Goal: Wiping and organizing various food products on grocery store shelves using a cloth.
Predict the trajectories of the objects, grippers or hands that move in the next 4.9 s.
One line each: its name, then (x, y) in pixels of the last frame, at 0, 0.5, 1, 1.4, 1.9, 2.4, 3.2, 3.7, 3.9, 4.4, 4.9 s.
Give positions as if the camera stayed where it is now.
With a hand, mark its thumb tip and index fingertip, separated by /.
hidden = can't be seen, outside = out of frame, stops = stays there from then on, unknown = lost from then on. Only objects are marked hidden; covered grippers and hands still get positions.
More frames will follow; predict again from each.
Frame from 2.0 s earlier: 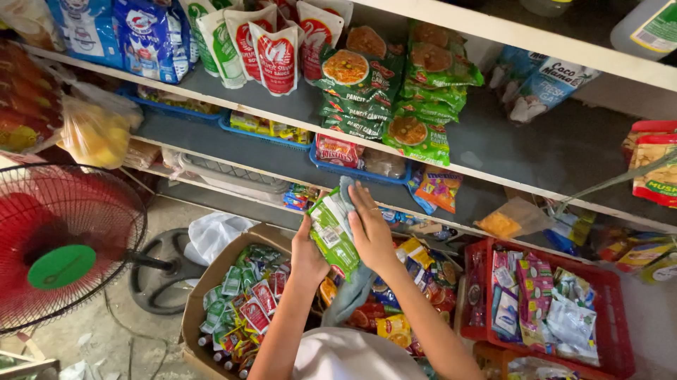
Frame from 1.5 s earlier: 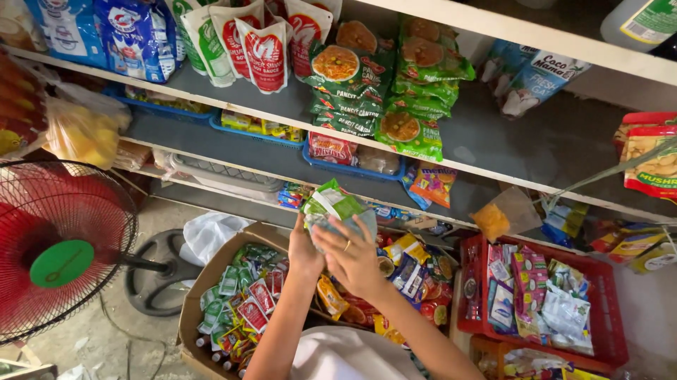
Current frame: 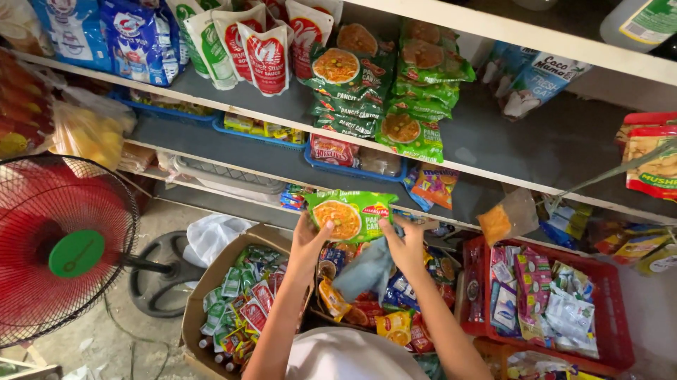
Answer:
blue-gray cloth: (365, 270) (384, 269) (396, 268) (404, 269) (413, 240) (420, 223) (411, 222) (407, 219) (397, 231) (379, 226) (420, 263)
light green noodle packet: (350, 215) (356, 215) (358, 210) (383, 193) (420, 146) (430, 133) (430, 119) (423, 121) stops
left hand: (330, 222)/(322, 205) (326, 217)/(331, 212) (327, 212)/(330, 204) (361, 216)/(345, 185) (395, 162)/(381, 138) (401, 160)/(387, 131) (410, 152)/(410, 138) (390, 165)/(393, 151) (394, 225)/(397, 203) (373, 243)/(371, 238) (377, 257)/(376, 247)
right hand: (380, 221)/(383, 222) (386, 223)/(389, 228) (410, 225)/(411, 220) (408, 228)/(420, 205) (443, 187)/(453, 167) (441, 181)/(451, 164) (423, 176)/(431, 150) (424, 174)/(425, 163) (409, 184)/(414, 188) (374, 242)/(389, 208) (433, 265)/(431, 261)

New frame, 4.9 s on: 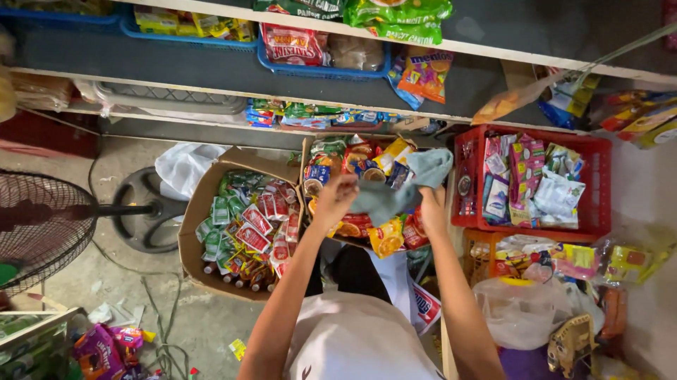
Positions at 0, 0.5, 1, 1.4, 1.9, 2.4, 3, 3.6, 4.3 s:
blue-gray cloth: (407, 185) (423, 249) (404, 248) (413, 254) (409, 246) (421, 245) (380, 218) (279, 242) (272, 208)
light green noodle packet: hidden hidden hidden hidden (394, 218) (414, 208) (314, 191) (321, 167) (302, 174)
left hand: (358, 189)/(357, 177) (377, 212)/(375, 210) (392, 238)/(382, 237) (394, 226)/(395, 217) (400, 224)/(396, 217) (395, 209)/(400, 205) (301, 207)/(300, 188) (284, 214)/(287, 181) (264, 209)/(293, 188)
right hand: (422, 186)/(419, 180) (425, 228)/(433, 233) (401, 231)/(403, 221) (393, 229)/(394, 226) (413, 223)/(416, 222) (441, 219)/(438, 221) (394, 173)/(385, 168) (275, 250)/(252, 220) (279, 237)/(260, 206)

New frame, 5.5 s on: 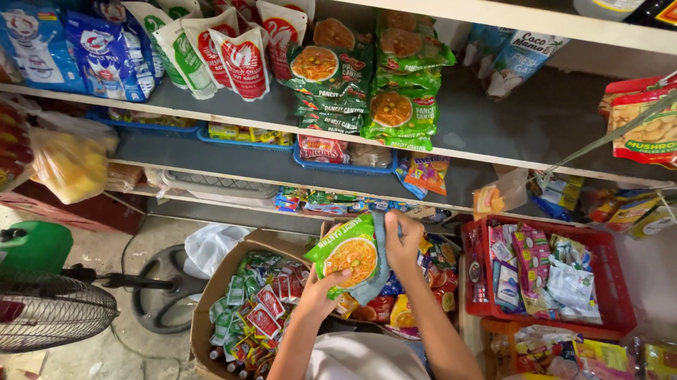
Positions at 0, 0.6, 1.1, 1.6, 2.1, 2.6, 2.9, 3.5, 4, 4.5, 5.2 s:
blue-gray cloth: (376, 269) (422, 226) (332, 240) (397, 228) (337, 224) (369, 285) (381, 254) (389, 251) (382, 259) (385, 257) (362, 272)
light green noodle packet: (346, 254) (341, 239) (342, 213) (329, 229) (326, 251) (336, 247) (341, 248) (327, 246) (327, 247) (329, 241) (354, 218)
left hand: (346, 273)/(336, 248) (321, 248)/(335, 233) (295, 231)/(325, 215) (301, 235)/(321, 220) (327, 247)/(337, 236) (318, 249)/(330, 236) (319, 250)/(332, 238) (295, 249)/(306, 236) (295, 246)/(313, 232) (300, 248)/(313, 231) (315, 247)/(329, 220)
right hand: (387, 212)/(392, 228) (487, 214)/(462, 212) (326, 269)/(315, 240) (433, 223)/(423, 231) (341, 233)/(330, 211) (381, 215)/(372, 229) (385, 215)/(389, 232) (415, 207)/(416, 228) (379, 246)/(379, 229) (385, 229)/(388, 225) (366, 227)/(369, 217)

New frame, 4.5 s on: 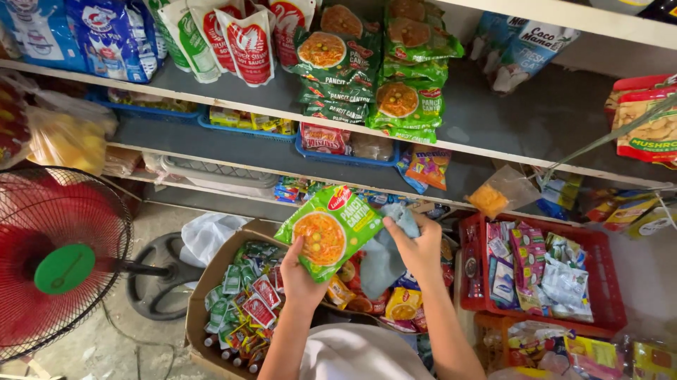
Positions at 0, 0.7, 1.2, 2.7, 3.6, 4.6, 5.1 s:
blue-gray cloth: (385, 249) (361, 264) (389, 257) (357, 222) (363, 218) (371, 212) (374, 272)
light green noodle packet: (329, 231) (355, 209) (343, 233) (338, 204) (341, 224) (350, 221) (358, 236)
left hand: (300, 237)/(313, 221) (315, 237)/(329, 211) (325, 240)/(326, 226) (292, 221)/(316, 212) (355, 251)/(351, 220) (357, 252)/(360, 229) (360, 264)/(365, 239)
right hand: (386, 221)/(389, 218) (366, 219)/(370, 209) (394, 212)/(393, 215) (317, 256)/(311, 237) (343, 226)/(334, 209) (373, 222)/(365, 201) (385, 200)/(380, 189)

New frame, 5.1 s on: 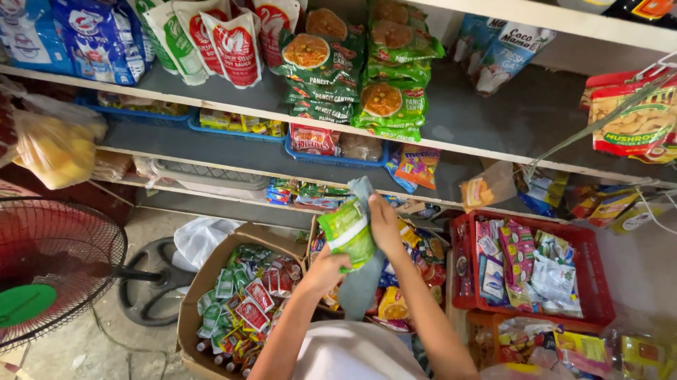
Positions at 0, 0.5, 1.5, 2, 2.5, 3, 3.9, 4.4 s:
blue-gray cloth: (363, 269) (354, 221) (390, 217) (396, 223) (325, 220) (341, 245) (380, 248) (401, 199)
light green noodle packet: (347, 234) (337, 223) (341, 234) (323, 221) (331, 198) (324, 228) (346, 197) (405, 99)
left hand: (349, 262)/(354, 237) (304, 223)/(337, 207) (333, 236)/(331, 222) (309, 224)/(307, 214) (316, 230)/(314, 213) (318, 220)/(317, 206) (317, 195)/(327, 187) (383, 126)/(367, 107)
right hand: (372, 198)/(368, 188) (342, 233)/(352, 204) (377, 215)/(375, 214) (447, 196)/(424, 185) (309, 240)/(298, 217) (338, 210)/(335, 188) (387, 209)/(384, 192) (425, 136)/(438, 123)

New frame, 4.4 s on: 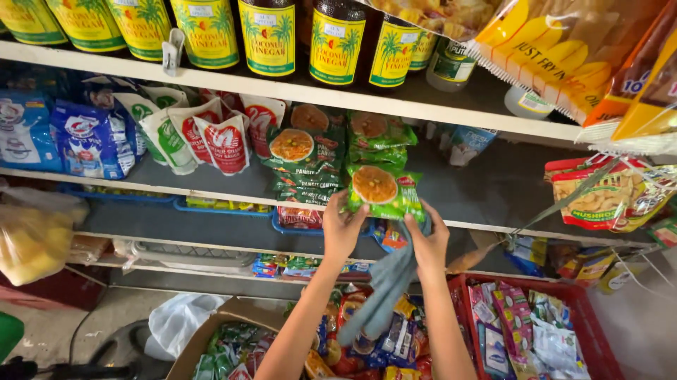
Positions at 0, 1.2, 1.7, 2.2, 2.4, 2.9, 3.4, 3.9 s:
blue-gray cloth: (389, 277) (380, 246) (433, 273) (454, 266) (463, 270) (389, 256) (379, 235) (395, 255)
light green noodle packet: (385, 191) (378, 171) (449, 184) (468, 187) stops
stack of light green noodle packets: hidden (378, 197) (442, 206) (461, 209) (466, 214) stops
stack of light green noodle packets: (378, 140) (378, 140) (378, 140) (378, 140) (378, 140) (378, 140) (381, 156) (382, 169)
left hand: (367, 207)/(351, 190) (347, 193)/(347, 199) (409, 208)/(405, 204) (427, 215)/(424, 211) (406, 209)/(408, 207) (375, 183)/(367, 171) (378, 184)/(377, 177) (375, 198)/(361, 192)
right hand: (407, 215)/(418, 201) (403, 190)/(396, 196) (469, 206)/(463, 210) (488, 204)/(493, 209) (513, 210)/(522, 213) (407, 188)/(405, 184) (393, 184)/(389, 184) (406, 201)/(399, 204)

